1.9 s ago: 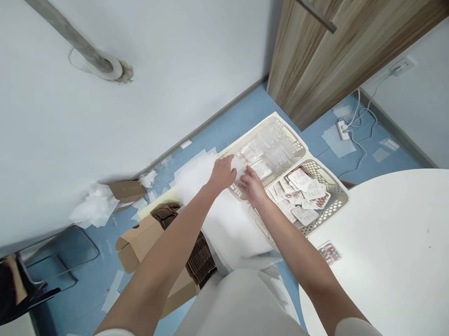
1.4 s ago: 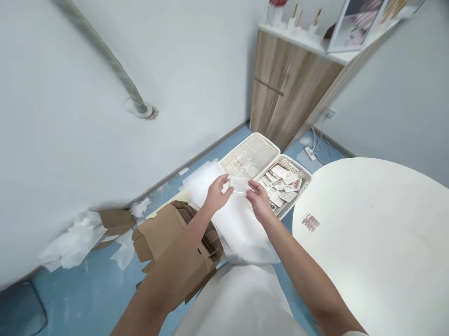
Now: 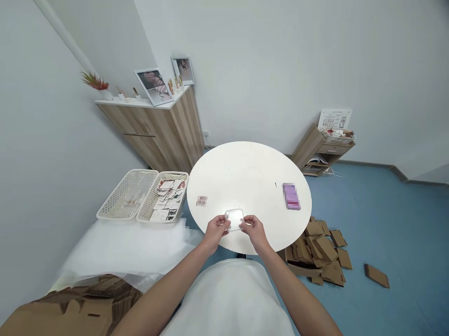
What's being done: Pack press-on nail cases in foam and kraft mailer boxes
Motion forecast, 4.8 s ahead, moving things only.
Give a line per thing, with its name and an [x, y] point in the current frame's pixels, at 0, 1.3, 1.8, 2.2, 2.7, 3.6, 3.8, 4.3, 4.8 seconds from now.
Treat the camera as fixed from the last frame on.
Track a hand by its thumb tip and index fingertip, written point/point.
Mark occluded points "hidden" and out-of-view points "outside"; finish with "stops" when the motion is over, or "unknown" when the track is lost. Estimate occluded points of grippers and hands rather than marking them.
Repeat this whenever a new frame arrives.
clear plastic hinged case: [234, 219] [253, 209] [257, 212] [257, 216] [255, 214] [255, 213] [256, 213] [259, 210] [254, 207]
left hand: [231, 221]/[229, 219] [249, 208]/[246, 206] [255, 229]/[249, 202] [256, 230]/[253, 205] [254, 225]/[250, 204] [256, 226]/[250, 203] [256, 225]/[250, 203] [256, 220]/[249, 202] [252, 225]/[247, 211]
right hand: [242, 223]/[244, 219] [264, 210]/[260, 210] [265, 205]/[263, 206] [264, 206]/[263, 208] [263, 227]/[260, 209] [264, 224]/[261, 211] [263, 224]/[261, 210] [265, 219]/[264, 207] [263, 202]/[258, 204]

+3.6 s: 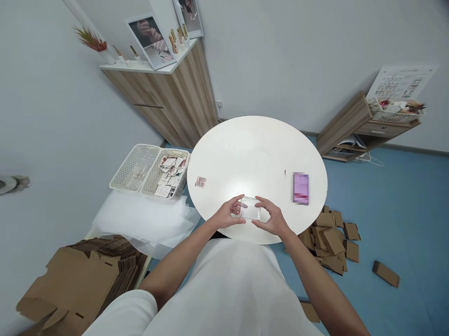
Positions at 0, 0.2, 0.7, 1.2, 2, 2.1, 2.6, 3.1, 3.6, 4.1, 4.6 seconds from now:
clear plastic hinged case: [249, 208] [250, 208] [253, 205] [251, 200] [248, 201] [248, 201] [248, 192] stops
left hand: [247, 223]/[245, 196] [247, 223]/[245, 196] [247, 218]/[245, 194] [243, 221]/[242, 203] [242, 216]/[241, 204] [241, 217]/[240, 204] [242, 211]/[242, 199] [242, 210]/[241, 198] [209, 202]/[210, 194] [197, 189]/[201, 177] [198, 189]/[200, 177]
right hand: [255, 223]/[256, 207] [255, 223]/[255, 207] [258, 218]/[259, 204] [261, 197]/[256, 197] [252, 214]/[256, 208] [252, 215]/[256, 209] [253, 207]/[253, 201] [252, 207]/[254, 200] [240, 203]/[242, 195] [206, 190]/[209, 179] [207, 190]/[209, 180]

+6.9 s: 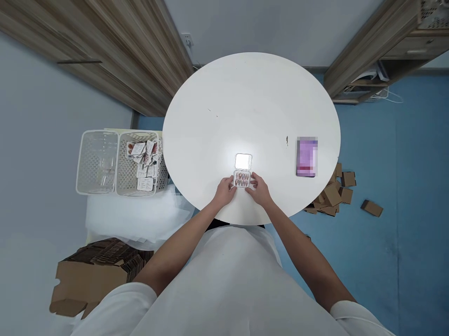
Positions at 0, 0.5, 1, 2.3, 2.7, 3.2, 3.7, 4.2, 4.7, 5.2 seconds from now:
clear plastic hinged case: [243, 171] [230, 182] [207, 192] [220, 200] [223, 201] [202, 188] [177, 164] [177, 158] stops
card of press-on nails: [241, 179] [228, 191] [204, 202] [220, 202] [223, 202] [202, 189] [177, 165] [177, 160] stops
left hand: [235, 187]/[235, 176] [222, 191]/[223, 183] [195, 203]/[201, 191] [208, 202]/[213, 192] [218, 211]/[222, 205] [196, 196]/[196, 185] [179, 172]/[173, 163] [178, 167]/[172, 158] [182, 180]/[174, 172] [170, 218]/[158, 210]
right hand: [247, 189]/[252, 172] [237, 196]/[239, 181] [217, 191]/[219, 182] [229, 207]/[234, 193] [233, 208]/[237, 193] [208, 194]/[216, 183] [180, 171]/[188, 161] [182, 168]/[191, 155] [182, 184]/[193, 162] [193, 200]/[197, 186]

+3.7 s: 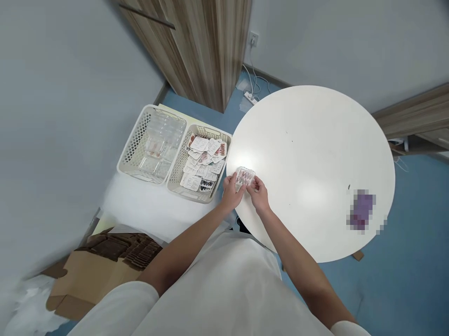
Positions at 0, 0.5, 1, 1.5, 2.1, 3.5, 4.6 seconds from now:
clear plastic hinged case: [244, 177] [243, 170] stops
card of press-on nails: [244, 178] [243, 171] stops
white foam sheet: hidden hidden hidden hidden [166, 243] [148, 210] [200, 241]
left hand: [244, 186]/[236, 172] [244, 180]/[236, 166] [249, 197]/[235, 182] [232, 236]/[215, 221] [186, 265]/[172, 251] [159, 214]/[165, 215] [195, 232]/[175, 221]
right hand: [248, 186]/[252, 176] [244, 181]/[253, 169] [252, 203]/[263, 181] [262, 224]/[262, 208] [202, 259]/[201, 246] [171, 222]/[162, 215] [222, 256]/[212, 247]

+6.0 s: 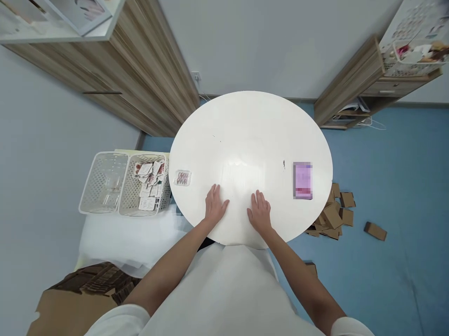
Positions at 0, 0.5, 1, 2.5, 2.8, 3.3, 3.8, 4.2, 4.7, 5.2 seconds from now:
clear plastic hinged case: [182, 177] [182, 177] [182, 177] [242, 210] [240, 210] [238, 209] [239, 207] [239, 209] [241, 209] [241, 211]
card of press-on nails: [182, 177] [182, 177] [182, 177] [242, 210] [240, 212] [238, 211] [239, 208] [239, 210] stops
left hand: [228, 201]/[221, 186] [233, 207]/[231, 192] [179, 187]/[170, 180] [233, 215]/[237, 210] [233, 223]/[235, 208] [232, 223]/[238, 210] [236, 218]/[238, 205] [235, 218]/[238, 207] [232, 214]/[239, 202] [231, 215]/[238, 207]
right hand: [251, 208]/[253, 194] [249, 206]/[251, 193] [201, 188]/[205, 181] [252, 224]/[247, 214] [244, 225]/[243, 210] [244, 218]/[238, 209] [245, 215]/[241, 208] [244, 215]/[239, 208] [247, 218]/[242, 212] [248, 218]/[243, 209]

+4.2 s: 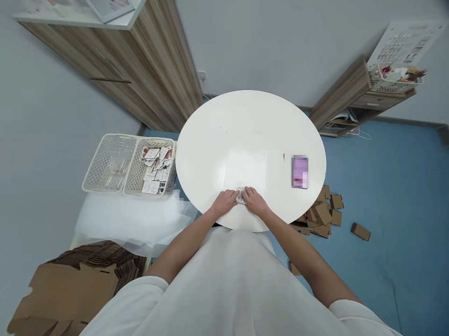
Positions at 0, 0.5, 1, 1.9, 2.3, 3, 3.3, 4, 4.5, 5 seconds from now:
white foam sheet: [245, 181] [245, 181] [245, 181] [244, 187] [243, 186] [242, 188] [241, 187] [242, 188] [241, 187] [236, 186]
left hand: [237, 203]/[240, 193] [234, 199]/[241, 188] [233, 200]/[240, 193] [238, 199]/[240, 195] [237, 194]/[239, 192] [236, 198]/[241, 200] [238, 210]/[242, 199] [239, 209]/[243, 198] [244, 204]/[243, 199] [241, 204]/[242, 197]
right hand: [245, 200]/[241, 194] [248, 203]/[243, 197] [249, 203]/[244, 195] [250, 198]/[247, 194] [252, 193]/[246, 191] [249, 204]/[244, 200] [248, 209]/[245, 200] [248, 209]/[251, 195] [257, 202]/[258, 199] [246, 197]/[247, 196]

